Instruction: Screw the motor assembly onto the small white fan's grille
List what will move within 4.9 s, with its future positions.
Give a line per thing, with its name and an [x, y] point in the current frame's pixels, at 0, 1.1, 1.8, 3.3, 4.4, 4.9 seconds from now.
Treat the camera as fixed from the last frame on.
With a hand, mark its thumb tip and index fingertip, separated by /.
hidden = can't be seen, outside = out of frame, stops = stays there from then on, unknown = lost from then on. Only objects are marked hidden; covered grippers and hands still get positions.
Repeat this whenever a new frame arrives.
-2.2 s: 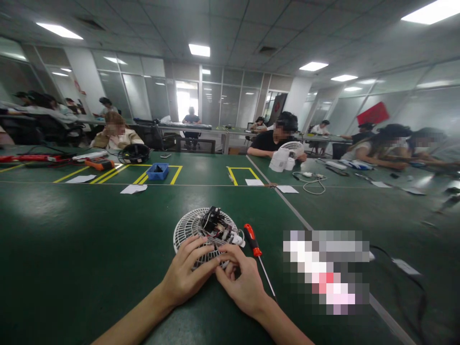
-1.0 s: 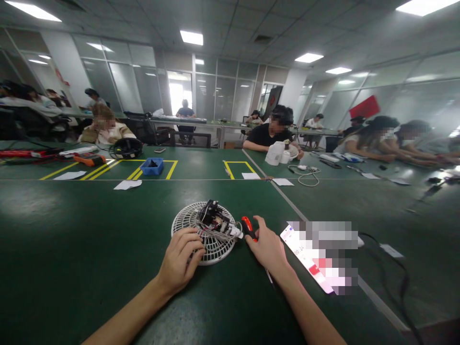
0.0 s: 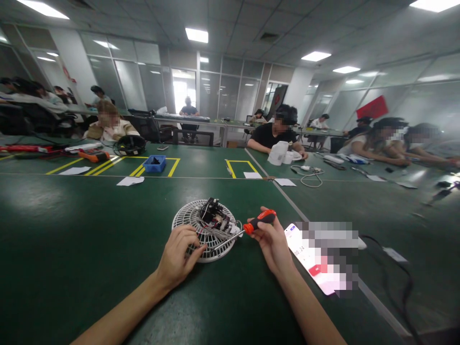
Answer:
white fan grille with motor assembly: [205, 229] [206, 227] [205, 227] [204, 229] [200, 236] [196, 241]
red and black screwdriver: [247, 230] [244, 228] [245, 226] [241, 228] [263, 222] [257, 224]
left hand: [201, 243]/[199, 246] [203, 244]/[199, 247] [204, 246]/[204, 241] [195, 239]/[200, 236] [203, 227]/[196, 213] [197, 232]/[191, 220]
right hand: [257, 221]/[261, 209] [252, 222]/[259, 211] [254, 221]/[261, 212] [251, 220]/[256, 220] [274, 216]/[281, 222] [268, 217]/[275, 223]

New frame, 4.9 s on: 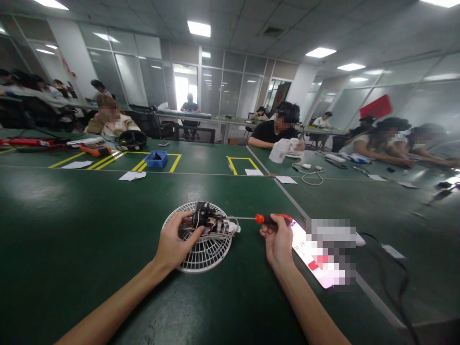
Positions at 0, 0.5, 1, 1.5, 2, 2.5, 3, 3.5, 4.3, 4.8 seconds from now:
left hand: [200, 226]/[194, 214] [197, 225]/[193, 214] [195, 225]/[193, 215] [193, 225]/[192, 215] [192, 224]/[190, 218] [189, 219]/[189, 216] [188, 221]/[189, 217] [188, 220]/[191, 213] [197, 226]/[191, 213] [196, 226]/[193, 213]
right hand: [269, 213]/[276, 219] [268, 212]/[275, 220] [265, 212]/[271, 218] [266, 216]/[272, 216] [269, 212]/[274, 215] [267, 212]/[280, 210] [269, 215]/[277, 213] [267, 211]/[273, 212] [268, 213]/[279, 207] [269, 212]/[276, 214]

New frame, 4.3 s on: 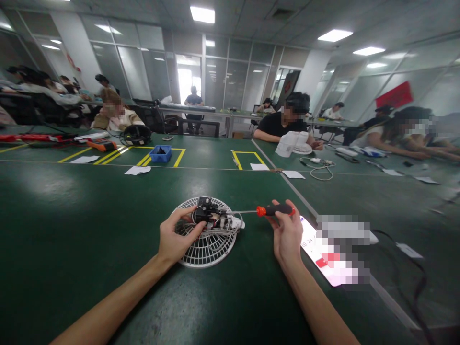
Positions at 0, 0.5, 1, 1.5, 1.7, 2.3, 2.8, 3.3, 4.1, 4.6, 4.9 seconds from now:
right hand: [275, 208]/[286, 202] [276, 207]/[283, 209] [271, 205]/[284, 207] [273, 204]/[284, 208] [277, 206]/[283, 209] [272, 205]/[279, 212] [267, 208]/[275, 214] [269, 203]/[272, 212] [267, 206]/[271, 210] [266, 207]/[272, 214] [265, 206]/[273, 219]

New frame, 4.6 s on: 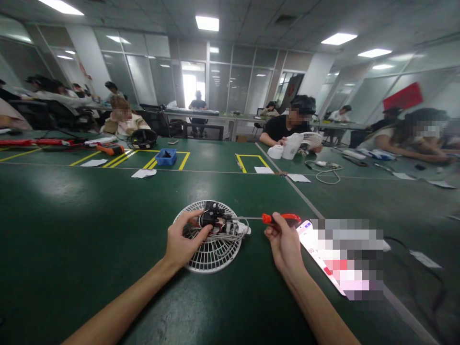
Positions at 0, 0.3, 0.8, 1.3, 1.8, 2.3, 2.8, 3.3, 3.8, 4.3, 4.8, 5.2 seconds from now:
left hand: [208, 224]/[203, 212] [208, 224]/[202, 207] [208, 225]/[204, 209] [203, 226]/[204, 210] [200, 226]/[204, 211] stops
right hand: [272, 212]/[278, 219] [271, 211]/[280, 224] [272, 210]/[277, 221] [273, 218]/[277, 216] [272, 218]/[276, 216] [271, 214]/[274, 214] [268, 209]/[272, 215] [275, 208]/[275, 220] [274, 209]/[277, 225] [277, 208]/[271, 212] [271, 212]/[271, 218] [273, 209]/[276, 227]

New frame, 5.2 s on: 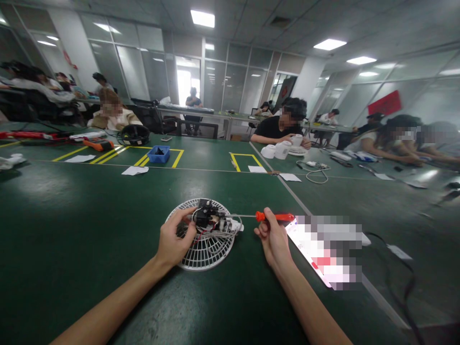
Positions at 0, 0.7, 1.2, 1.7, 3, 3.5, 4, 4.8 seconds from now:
white fan grille with motor assembly: [201, 232] [199, 234] [188, 240] stops
red and black screwdriver: [259, 217] [257, 217] [250, 218] [248, 217] [249, 218] stops
left hand: [192, 222]/[196, 210] [202, 223]/[196, 203] [201, 218]/[192, 205] [201, 218]/[193, 208] [201, 220]/[193, 211] [202, 220]/[193, 211] [203, 219]/[192, 210] [206, 223]/[195, 207]
right hand: [264, 206]/[267, 224] [261, 208]/[267, 226] [253, 212]/[259, 227] [252, 213]/[252, 216] [259, 212]/[261, 214] [257, 212]/[262, 215] [257, 211]/[262, 215] [260, 209]/[263, 215]

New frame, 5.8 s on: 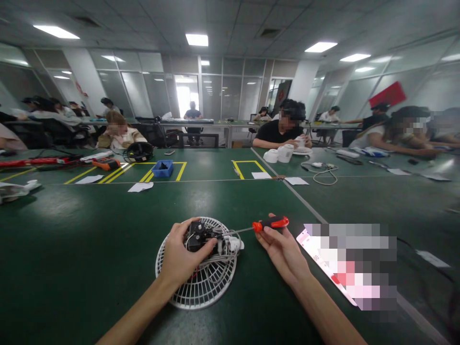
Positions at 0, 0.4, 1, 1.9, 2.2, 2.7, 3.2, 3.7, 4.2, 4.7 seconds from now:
right hand: [264, 227]/[271, 215] [265, 220]/[271, 215] [268, 221]/[273, 215] [266, 225]/[276, 216] [267, 222]/[274, 216] [268, 220]/[276, 212] [268, 226]/[272, 217] [266, 224]/[271, 221] [265, 220]/[269, 224] [268, 230]/[274, 216]

